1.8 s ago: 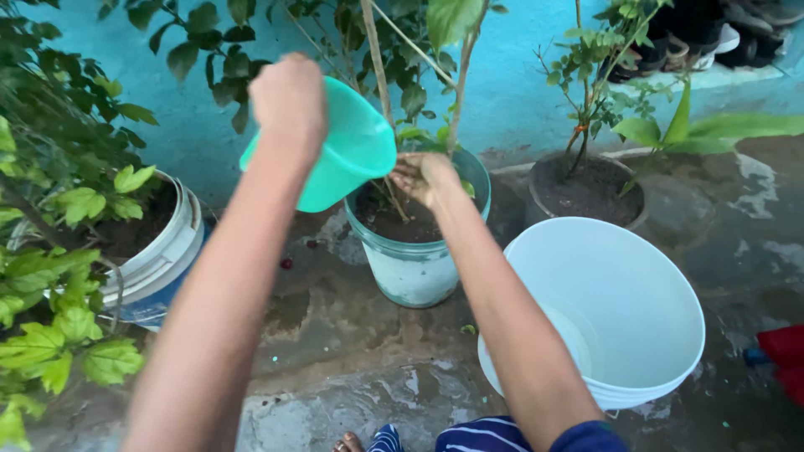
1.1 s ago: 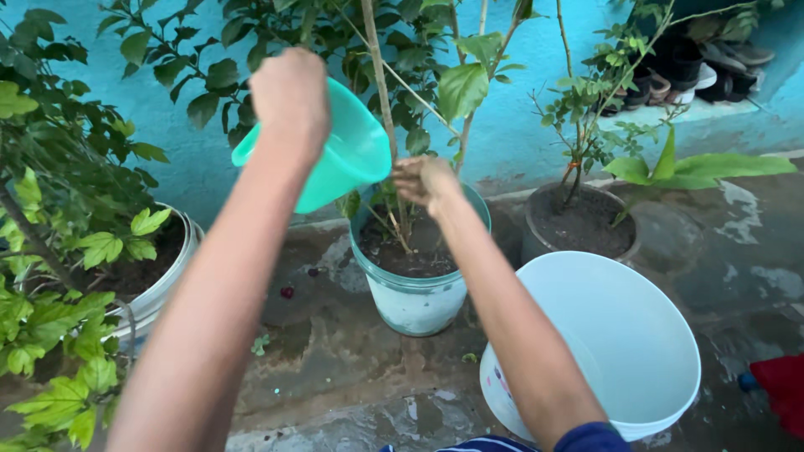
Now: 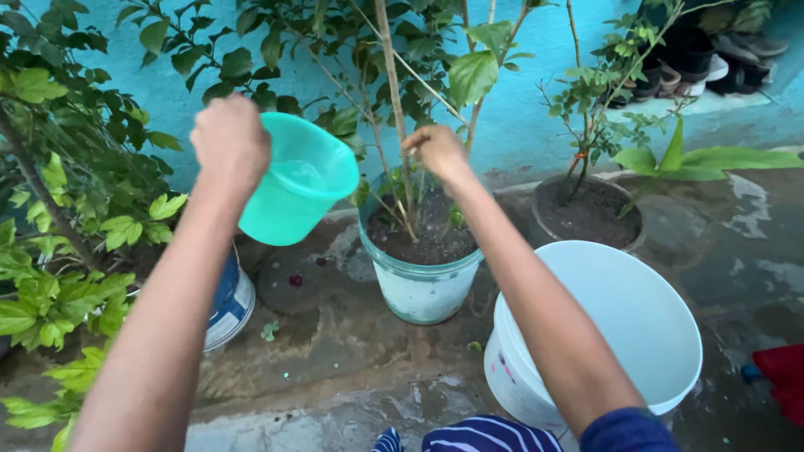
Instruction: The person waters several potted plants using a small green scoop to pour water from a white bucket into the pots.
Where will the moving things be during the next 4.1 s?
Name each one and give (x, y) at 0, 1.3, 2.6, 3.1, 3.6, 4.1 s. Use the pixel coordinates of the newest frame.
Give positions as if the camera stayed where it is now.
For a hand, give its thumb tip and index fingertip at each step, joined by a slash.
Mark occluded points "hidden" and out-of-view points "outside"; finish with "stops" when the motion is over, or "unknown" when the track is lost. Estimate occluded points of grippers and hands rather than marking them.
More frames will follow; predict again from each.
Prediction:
green plastic scoop: (293, 178) (331, 178) (315, 182) (369, 173) (256, 170) (213, 207)
left hand: (242, 125)/(238, 114) (288, 119)/(291, 114) (253, 136)/(249, 129) (342, 113)/(346, 112) (183, 124)/(180, 121) (142, 170)/(129, 158)
right hand: (416, 150)/(408, 146) (413, 177)/(403, 173) (459, 174)/(445, 165) (421, 170)/(410, 167) (391, 51)/(374, 64) (373, 49)/(356, 45)

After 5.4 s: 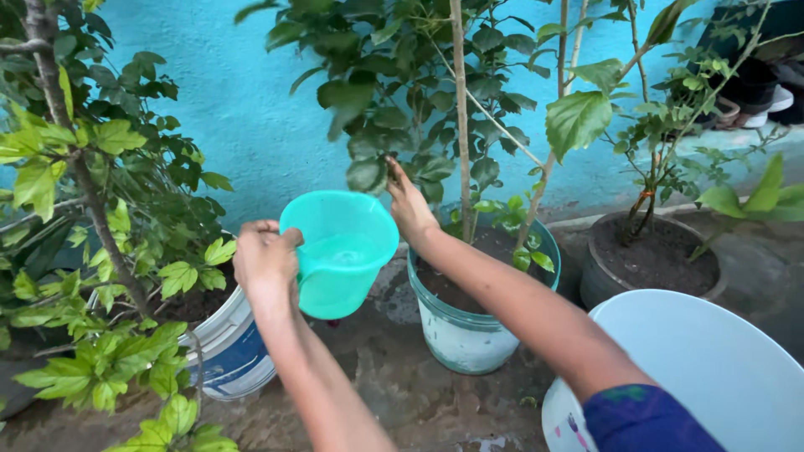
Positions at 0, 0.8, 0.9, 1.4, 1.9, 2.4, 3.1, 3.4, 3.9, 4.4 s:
green plastic scoop: (337, 254) (336, 259) (336, 259) (350, 241) (347, 238) (356, 240) (361, 241) (359, 242) (328, 256) (323, 255)
left hand: (297, 239)/(275, 231) (297, 241)/(276, 233) (298, 241)/(280, 233) (309, 227)/(292, 218) (304, 224)/(288, 211) (311, 223)/(295, 209) (317, 224)/(302, 211) (316, 226)/(299, 213) (286, 239)/(268, 229) (277, 241)/(260, 230)
right hand: (406, 217)/(406, 197) (433, 200)/(433, 189) (429, 182)/(425, 165) (404, 180)/(402, 171) (398, 175)/(409, 165) (563, 146)/(624, 101) (531, 123)/(520, 128) (551, 138)/(587, 110) (408, 163)/(423, 113) (408, 113)/(436, 65)

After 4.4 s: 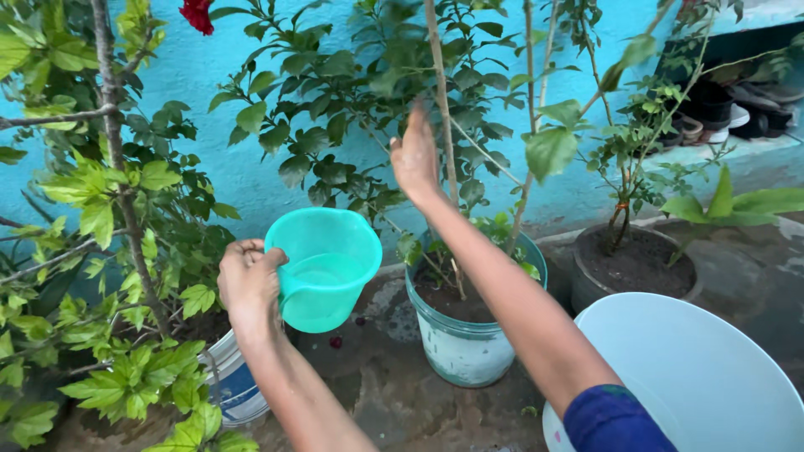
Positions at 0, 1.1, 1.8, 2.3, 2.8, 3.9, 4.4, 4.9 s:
green plastic scoop: (323, 269) (406, 236) (362, 248) (330, 262) (299, 272) (295, 277) (277, 283) (275, 286)
left hand: (281, 257)/(264, 247) (361, 222)/(347, 206) (315, 231)/(302, 220) (288, 248)/(271, 238) (256, 263)/(237, 255) (248, 267)/(234, 255) (232, 274)/(216, 262) (227, 277)/(211, 267)
right hand: (396, 136)/(419, 92) (469, 70)/(470, 65) (452, 105)/(459, 90) (369, 200)/(368, 194) (340, 213)/(369, 173) (438, 164)/(456, 167) (410, 195)/(420, 169) (458, 197)/(472, 178)

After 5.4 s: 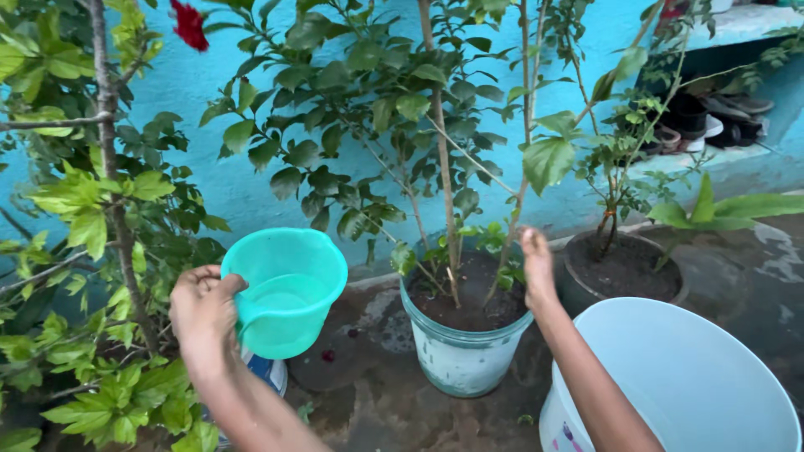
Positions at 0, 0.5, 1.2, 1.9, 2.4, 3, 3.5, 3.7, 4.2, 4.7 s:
green plastic scoop: (284, 291) (320, 273) (372, 266) (421, 230) (418, 199) (414, 194) (415, 188) stops
left hand: (238, 284)/(222, 270) (274, 263)/(260, 252) (336, 250)/(318, 235) (404, 192)/(388, 183) (399, 128)/(400, 123) (399, 110)/(402, 109) (412, 111)/(413, 104) (414, 108)/(417, 101) (419, 113)/(419, 101) (422, 111)/(422, 97)
right hand: (527, 230)/(523, 228) (522, 244)/(519, 231) (490, 273)/(490, 257) (446, 266)/(456, 242) (451, 245)/(445, 239) (444, 228)/(432, 222) (446, 224)/(439, 219) (448, 225)/(441, 220) (447, 219)/(444, 218) (451, 215)/(445, 213)

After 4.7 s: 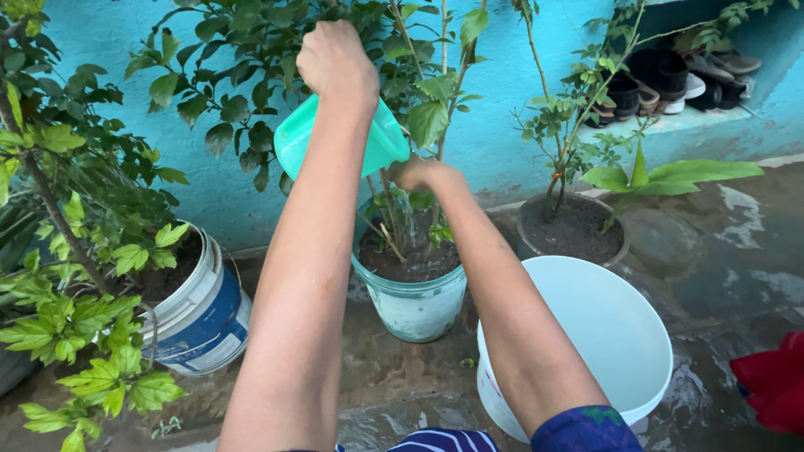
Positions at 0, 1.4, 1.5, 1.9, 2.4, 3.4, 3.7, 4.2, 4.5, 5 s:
green plastic scoop: (344, 138) (341, 146) (340, 144) (335, 142) (339, 143) (347, 181) (352, 189) (351, 168) (344, 169) (337, 155)
left hand: (343, 64)/(343, 50) (324, 74)/(322, 64) (318, 73)/(316, 67) (314, 66)/(315, 62) (309, 65)/(313, 64) (325, 168)/(283, 142) (283, 179)/(280, 163) (299, 101)/(290, 99) (292, 90)/(286, 92) (299, 73)/(289, 64)
right hand: (395, 171)/(393, 169) (385, 188)/(386, 185) (384, 187)/(384, 186) (390, 194)/(395, 198) (388, 193)/(392, 193) (396, 170)/(397, 172) (401, 176)/(405, 179) (415, 157)/(399, 167) (415, 215)/(412, 212) (389, 206)/(383, 201)

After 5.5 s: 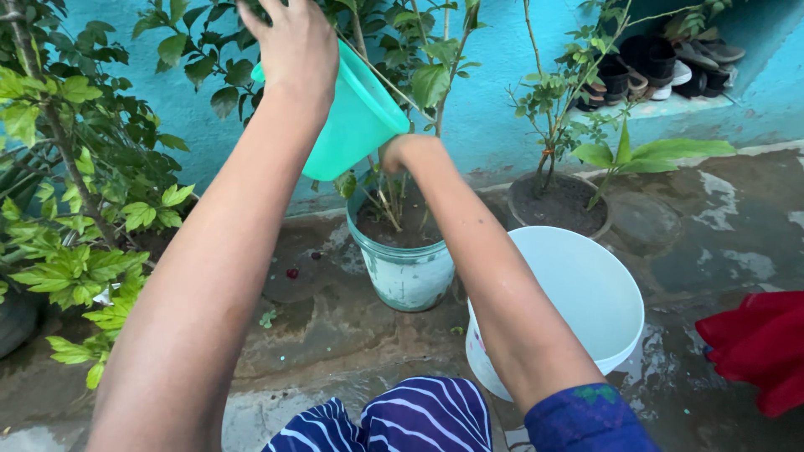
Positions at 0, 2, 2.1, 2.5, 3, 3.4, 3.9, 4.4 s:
green plastic scoop: (345, 116) hidden (356, 142) (350, 135) (350, 133) (353, 133) (357, 133) (360, 131)
right hand: (396, 168)/(399, 167) (417, 190)/(419, 193) (415, 189)/(418, 192) (415, 189)/(419, 194) (414, 190)/(415, 193) stops

